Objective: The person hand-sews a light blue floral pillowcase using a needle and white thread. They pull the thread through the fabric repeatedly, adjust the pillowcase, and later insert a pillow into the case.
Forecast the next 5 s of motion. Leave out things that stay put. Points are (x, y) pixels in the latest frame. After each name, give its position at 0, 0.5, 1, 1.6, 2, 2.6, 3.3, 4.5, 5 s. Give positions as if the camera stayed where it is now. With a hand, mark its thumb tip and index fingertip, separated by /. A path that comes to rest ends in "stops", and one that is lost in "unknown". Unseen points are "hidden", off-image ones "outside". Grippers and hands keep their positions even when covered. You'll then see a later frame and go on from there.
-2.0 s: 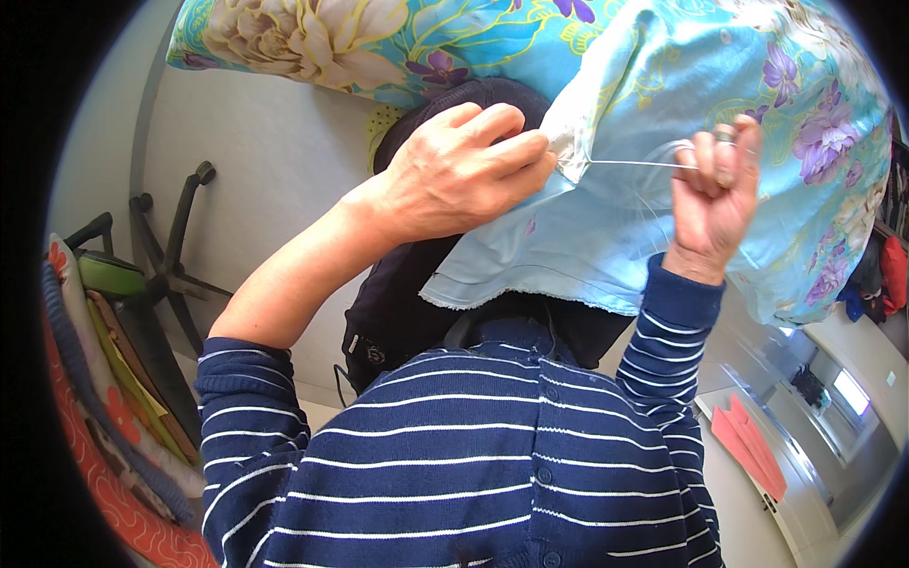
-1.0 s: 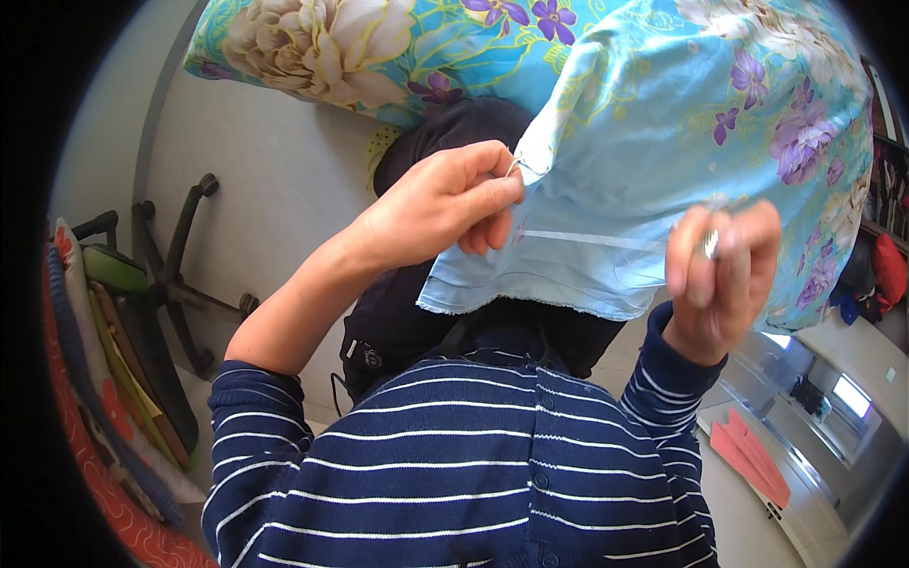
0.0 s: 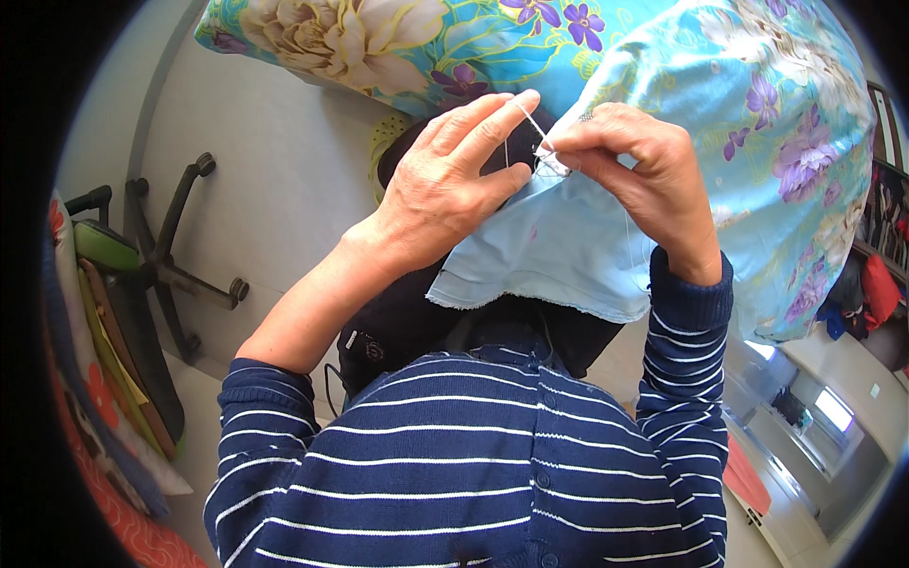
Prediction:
light blue floral fabric cover: (703, 142) (686, 140) (688, 167) (693, 174) (693, 178) (698, 175) (688, 163) (695, 159) (691, 147)
needle with white thread: (551, 146) (811, 218) (747, 365) (608, 204) (767, 293) (733, 274) (588, 185) (602, 191) (633, 182)
left hand: (501, 181)/(516, 167) (506, 175)/(523, 168) (521, 162)/(528, 156) (519, 161)/(527, 154) (517, 161)/(525, 154) (521, 158)/(534, 152) (526, 156)/(535, 149) (528, 168)/(539, 162) (537, 186)/(537, 177)
right hand: (569, 156)/(556, 134) (847, 251)/(843, 235) (773, 365)/(775, 359) (607, 217)/(617, 206) (770, 302)/(774, 300) (738, 282)/(743, 271) (573, 203)/(584, 192) (614, 207)/(629, 182) (666, 193)/(649, 200)

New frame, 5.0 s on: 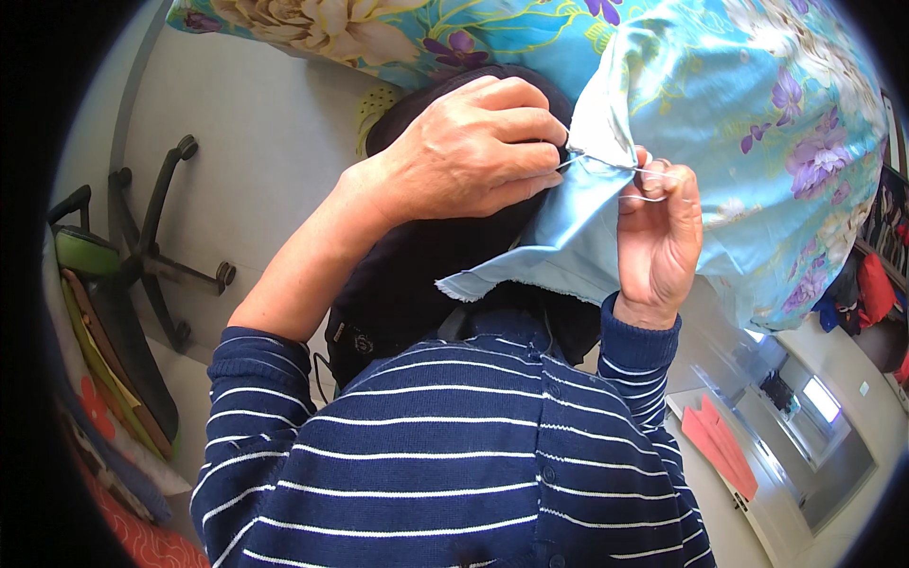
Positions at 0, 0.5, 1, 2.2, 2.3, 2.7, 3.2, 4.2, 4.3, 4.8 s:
light blue floral fabric cover: (717, 142) (726, 134) (734, 140) (772, 153) (781, 158) (891, 199) (853, 131) (845, 139) (839, 132) (834, 132)
needle with white thread: (650, 173) (647, 164) (632, 146) (731, 234) (750, 261) (790, 446) (802, 369) (804, 388) (798, 382) (799, 381)
left hand: (541, 172)/(542, 162) (561, 162)/(564, 147) (530, 136)/(569, 131) (577, 158)/(594, 146) (596, 175)/(610, 167) (785, 350)/(793, 338) (837, 306)/(819, 320) (839, 334)/(828, 318) (833, 338)/(823, 324) unknown
right hand: (686, 189)/(666, 195) (697, 174)/(687, 184) (678, 157)/(667, 164) (811, 283)/(779, 282) (820, 318)/(793, 315) (804, 497)/(802, 493) (828, 461)/(829, 463) (842, 433)/(831, 458) stops

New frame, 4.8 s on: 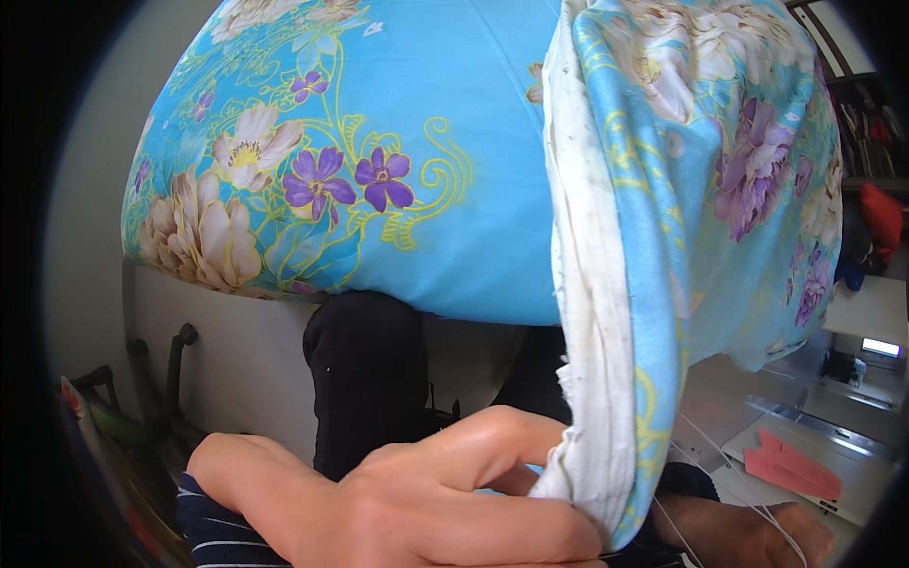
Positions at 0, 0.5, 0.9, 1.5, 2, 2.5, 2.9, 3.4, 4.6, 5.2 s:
light blue floral fabric cover: (696, 194) (691, 197) (687, 199) (667, 196) (697, 215) (681, 227) (671, 220) (692, 235) (740, 274) (744, 137)
needle with white thread: (760, 508) (753, 513) (763, 510) (772, 503) (779, 512) (777, 511) (766, 523) (796, 555) (776, 445) hidden

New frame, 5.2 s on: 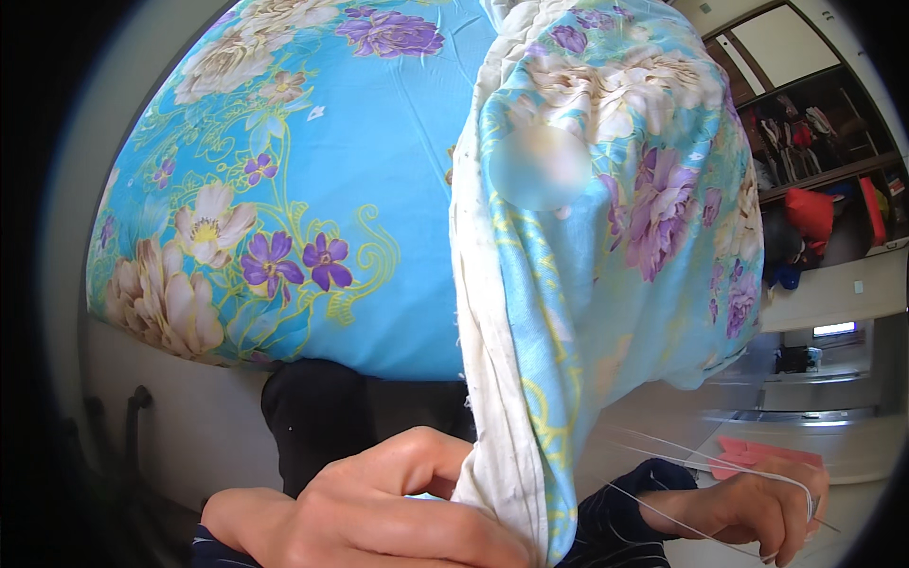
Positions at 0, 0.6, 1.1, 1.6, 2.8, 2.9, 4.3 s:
light blue floral fabric cover: (604, 213) (593, 243) (602, 247) (581, 262) (604, 247) (559, 260) (529, 307)
needle with white thread: (798, 490) (743, 490) (739, 490) (732, 487) (728, 503) (734, 498) (639, 465)
left hand: (493, 538)/(506, 509) (569, 558)/(569, 549) (543, 492)/(554, 504) outside/(517, 565) (539, 497)/(559, 485) (431, 477)/(441, 461) (372, 468)/(386, 444)
right hand: (805, 530)/(796, 533) (795, 537)/(795, 539) (780, 532)/(778, 535) (780, 530)/(772, 550) (787, 534)/(771, 540) (782, 543)/(766, 545) (652, 471)/(648, 467)

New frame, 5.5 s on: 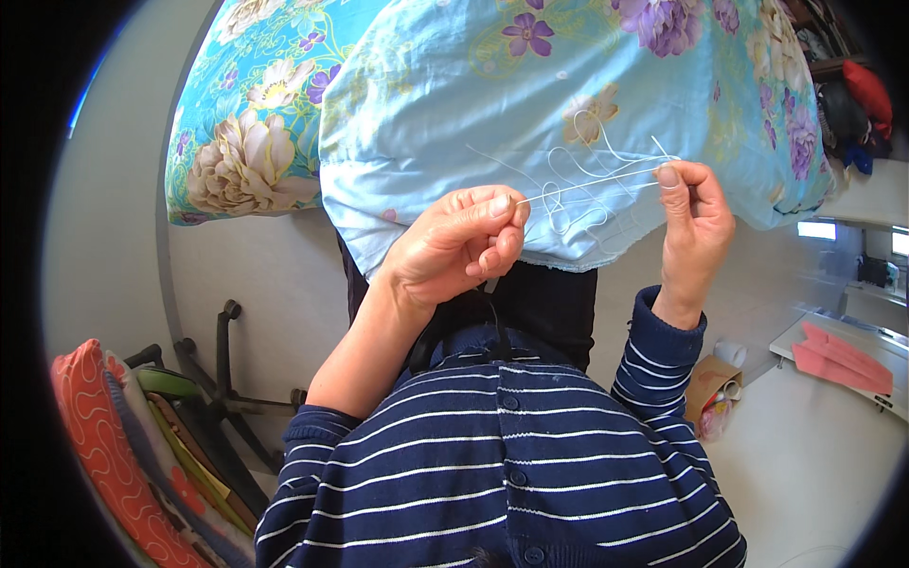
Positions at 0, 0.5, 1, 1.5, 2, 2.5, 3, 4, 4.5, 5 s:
light blue floral fabric cover: (568, 99) (568, 99) (568, 99) (568, 99) (568, 99) (568, 99) (568, 99) (574, 25) (589, 41) (608, 75)
needle with white thread: (639, 170) (657, 172) (591, 234) (675, 239) (676, 253) (622, 285) (812, 323) (754, 335) (662, 205) (746, 233)
left hand: (502, 194)/(514, 224) (492, 194)/(519, 217) (569, 124)/(568, 110) (556, 209)/(556, 202) (566, 264)/(537, 247) (438, 324)/(401, 295) (300, 225)/(304, 222) (244, 83)/(243, 87) (218, 141)/(225, 137) (220, 113)/(220, 96)
right hand: (661, 166)/(661, 172) (691, 170)/(685, 171) (585, 285)/(602, 285) (701, 254)/(700, 253) (703, 257)/(700, 257) (643, 283)/(647, 287) (822, 342)/(825, 322) (759, 338)/(758, 331) (668, 204)/(664, 203) (754, 230)/(751, 229)

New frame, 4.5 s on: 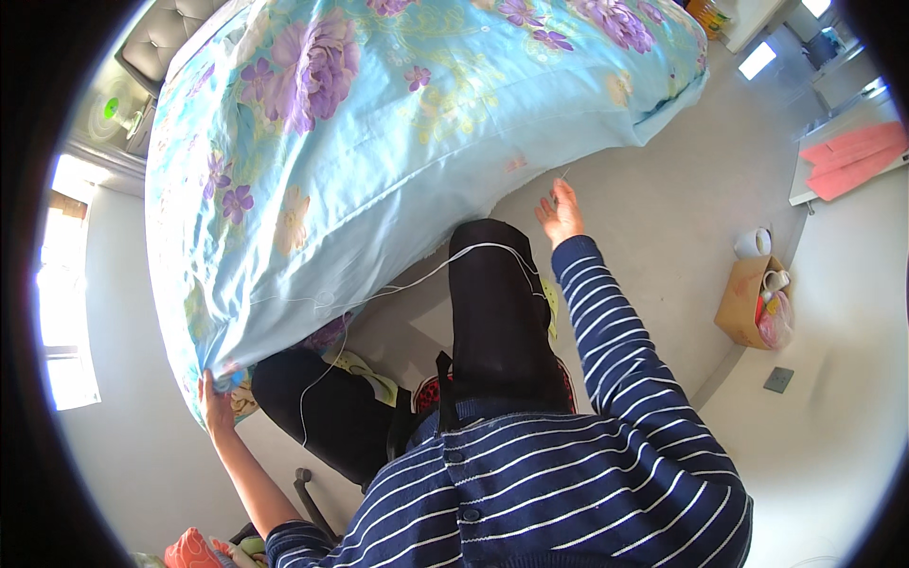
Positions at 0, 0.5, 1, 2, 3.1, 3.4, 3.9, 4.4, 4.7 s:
light blue floral fabric cover: (369, 121) (385, 138) (396, 107) (451, 97) (382, 139) (445, 51) stops
needle with white thread: (554, 185) (626, 148) (610, 106) (830, 345) (490, 272) (512, 239) (542, 251) (907, 237) hidden
left hand: (204, 370)/(209, 363) (192, 355)/(186, 343) (227, 280)/(211, 267) (408, 58)/(399, 58) (312, 344)/(316, 339) (313, 346)/(321, 341) (349, 367)/(349, 365) unknown
right hand: (555, 180)/(557, 180) (630, 138)/(630, 139) (627, 94)/(624, 95) (862, 356)/(862, 351) (500, 277)/(490, 273) (513, 281)/(502, 279) (542, 283)/(545, 290) outside/(908, 240) unknown

